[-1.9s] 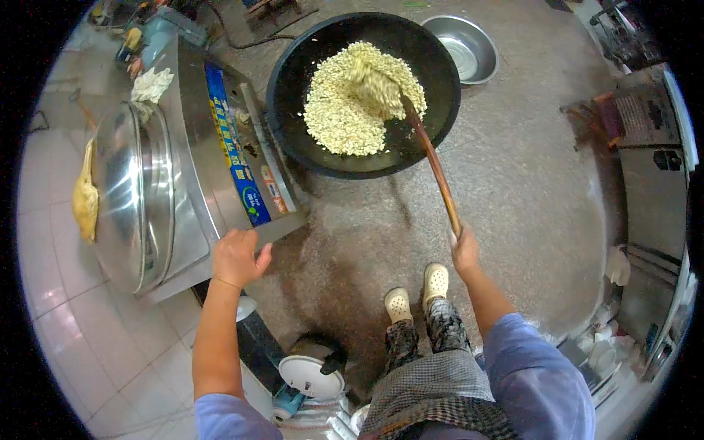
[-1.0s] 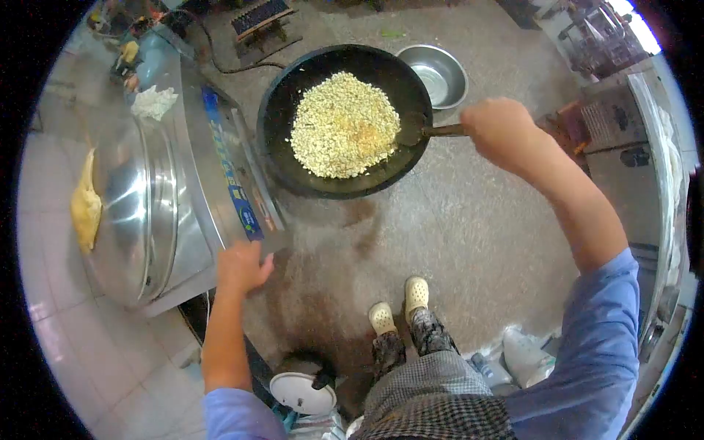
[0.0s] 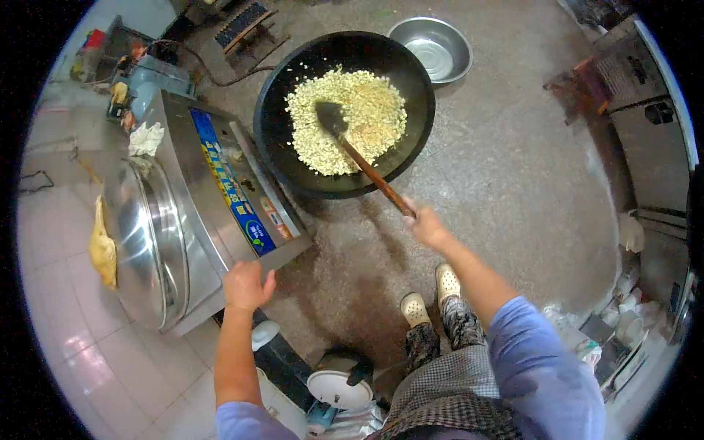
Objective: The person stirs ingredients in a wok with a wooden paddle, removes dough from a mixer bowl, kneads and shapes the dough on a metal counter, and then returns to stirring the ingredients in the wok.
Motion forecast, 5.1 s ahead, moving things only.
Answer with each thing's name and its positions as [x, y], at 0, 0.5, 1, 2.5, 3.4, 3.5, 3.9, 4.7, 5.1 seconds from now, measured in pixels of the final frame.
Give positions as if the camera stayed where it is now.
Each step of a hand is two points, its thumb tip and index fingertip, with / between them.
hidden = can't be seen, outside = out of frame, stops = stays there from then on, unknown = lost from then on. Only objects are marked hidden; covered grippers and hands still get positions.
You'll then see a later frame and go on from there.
long wooden-handled paddle: [366, 168] [419, 174] [359, 174] [397, 182] [383, 204] [383, 204] [383, 204] hidden hidden
translucent rectangular plastic container: hidden hidden hidden hidden outside outside outside [465, 414] [465, 414]
left hand: [270, 273]/[257, 274] [269, 270]/[255, 272] [272, 272]/[259, 271] [273, 273]/[259, 272] [318, 273]/[304, 264] [390, 308]/[378, 293] [507, 423]/[510, 408] [541, 368]/[543, 359] [558, 332]/[557, 321]
right hand: [402, 219]/[400, 199] [475, 144]/[469, 135] [381, 192]/[380, 189] [452, 260]/[450, 243] [517, 409]/[519, 404] [499, 428]/[499, 424] [466, 439]/[465, 436] [547, 417]/[547, 414] [591, 364]/[589, 361]

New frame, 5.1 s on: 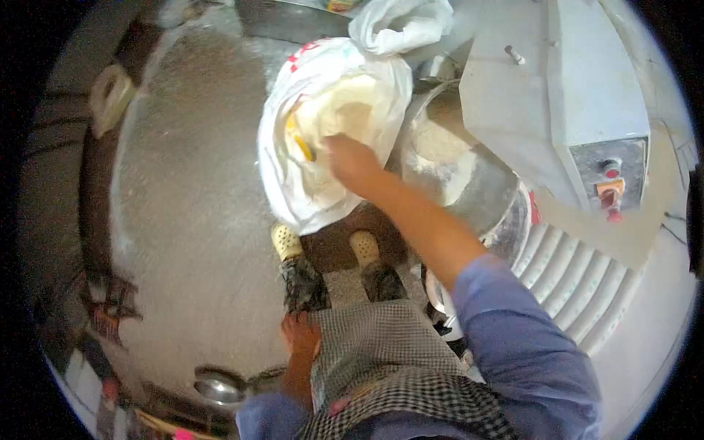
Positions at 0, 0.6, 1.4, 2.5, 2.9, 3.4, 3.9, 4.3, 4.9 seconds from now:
large lump of white dough: [440, 148] [440, 148] [440, 148] [464, 157] [457, 158] [443, 161] [445, 146] [441, 148] [444, 152]
right hand: [331, 151]/[328, 147] [362, 139]/[356, 130] [447, 153]/[457, 140] [480, 111]/[486, 112] [477, 110]/[483, 111] [438, 98]/[444, 92] [412, 161]/[417, 156] [490, 149]/[495, 147] [469, 153]/[476, 152]

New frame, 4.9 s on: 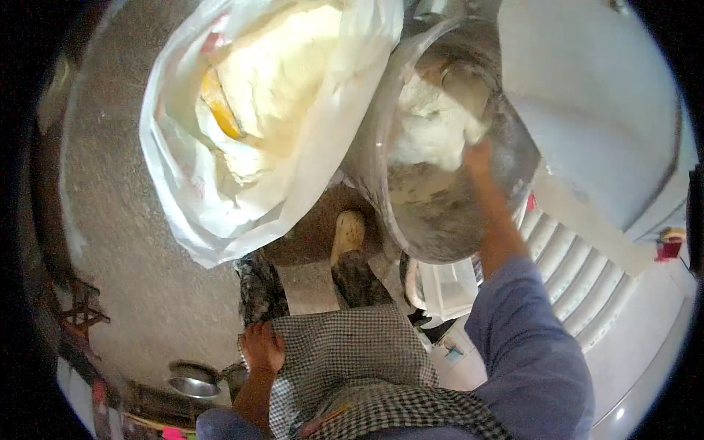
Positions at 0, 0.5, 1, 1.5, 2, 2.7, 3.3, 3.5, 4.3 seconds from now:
large lump of white dough: [433, 124] [432, 125] [442, 129] [429, 124] [416, 129] [420, 147] [424, 158] [413, 156] [419, 158]
right hand: [467, 129]/[474, 128] [479, 153]/[474, 147] [467, 75]/[467, 72] [435, 75]/[446, 68] [450, 100]/[461, 83] [398, 58]/[403, 52] [481, 118]/[474, 119] [461, 99]/[457, 96] [408, 190]/[405, 164]

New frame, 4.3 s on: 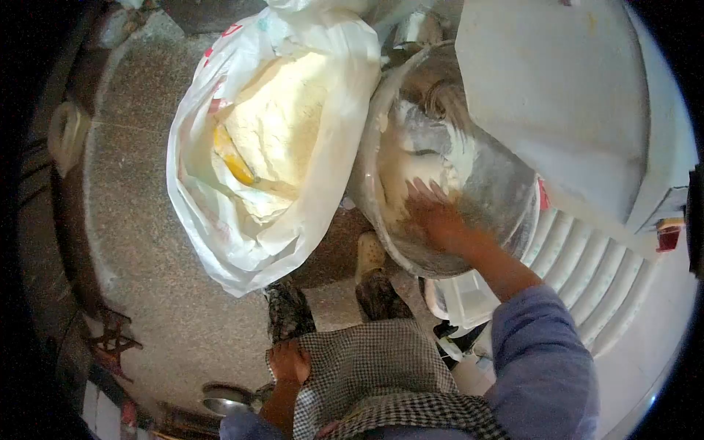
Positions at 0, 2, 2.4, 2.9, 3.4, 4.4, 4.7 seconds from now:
large lump of white dough: [416, 181] [495, 240] [332, 364] hidden hidden hidden hidden
left hand: [303, 350]/[293, 342] [476, 232]/[482, 239] [215, 427]/[276, 401] unknown
right hand: [410, 212]/[404, 188] [536, 250]/[517, 229] outside/[343, 427] unknown

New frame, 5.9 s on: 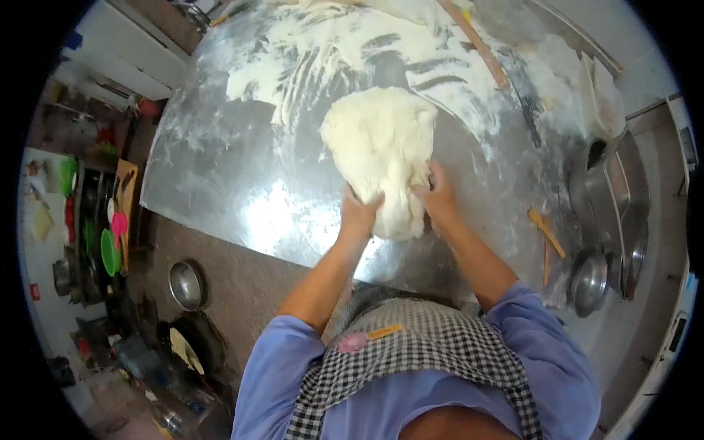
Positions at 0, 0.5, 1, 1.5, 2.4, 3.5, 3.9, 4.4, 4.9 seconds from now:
large lump of white dough: [381, 156] [387, 172] [387, 210] [386, 168] [382, 195] [385, 178] [381, 182] [395, 194] [395, 186]
left hand: [383, 197]/[360, 181] [340, 97]/[352, 107] [374, 229]/[379, 210] [377, 115]/[364, 88] [379, 187]/[378, 155] [356, 156]/[347, 130] [352, 152]/[342, 146] [397, 170]/[402, 142] [379, 147]/[373, 133]
right hand: [414, 183]/[426, 164] [412, 88]/[405, 93] [429, 229]/[429, 195] [385, 126]/[401, 98] [399, 190]/[410, 156] [381, 149]/[391, 125] [393, 169]/[408, 178] [424, 177]/[434, 150] [444, 168]/[452, 174]

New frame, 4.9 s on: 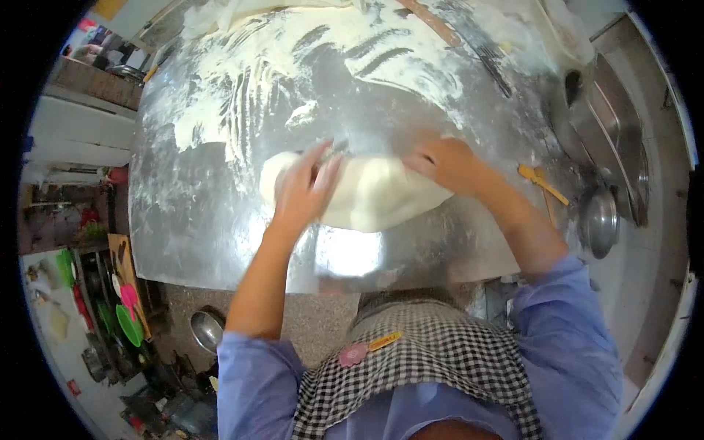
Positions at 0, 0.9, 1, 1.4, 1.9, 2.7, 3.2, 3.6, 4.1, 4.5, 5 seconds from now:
large lump of white dough: [365, 190] [340, 174] [337, 171] [358, 189] [340, 171] [341, 166] [377, 210] [375, 166] [382, 218] [360, 166] [371, 220]
left hand: [330, 160]/[321, 144] [255, 160]/[250, 142] [297, 129]/[298, 119] [344, 196]/[344, 178] [280, 176]/[276, 176] [320, 221]/[306, 200] [350, 174]/[341, 154] [356, 80]/[348, 69] [359, 228]/[353, 191] [346, 131]/[338, 101] [341, 235]/[337, 205]
right hand: [410, 157]/[422, 159] [373, 96]/[371, 92] [325, 105]/[327, 105] [346, 200]/[349, 196] [376, 129]/[381, 129] [403, 112]/[404, 96] [381, 146]/[381, 133] [368, 82]/[372, 74] [386, 220]/[388, 191] [360, 125]/[361, 92] [387, 208]/[393, 179]

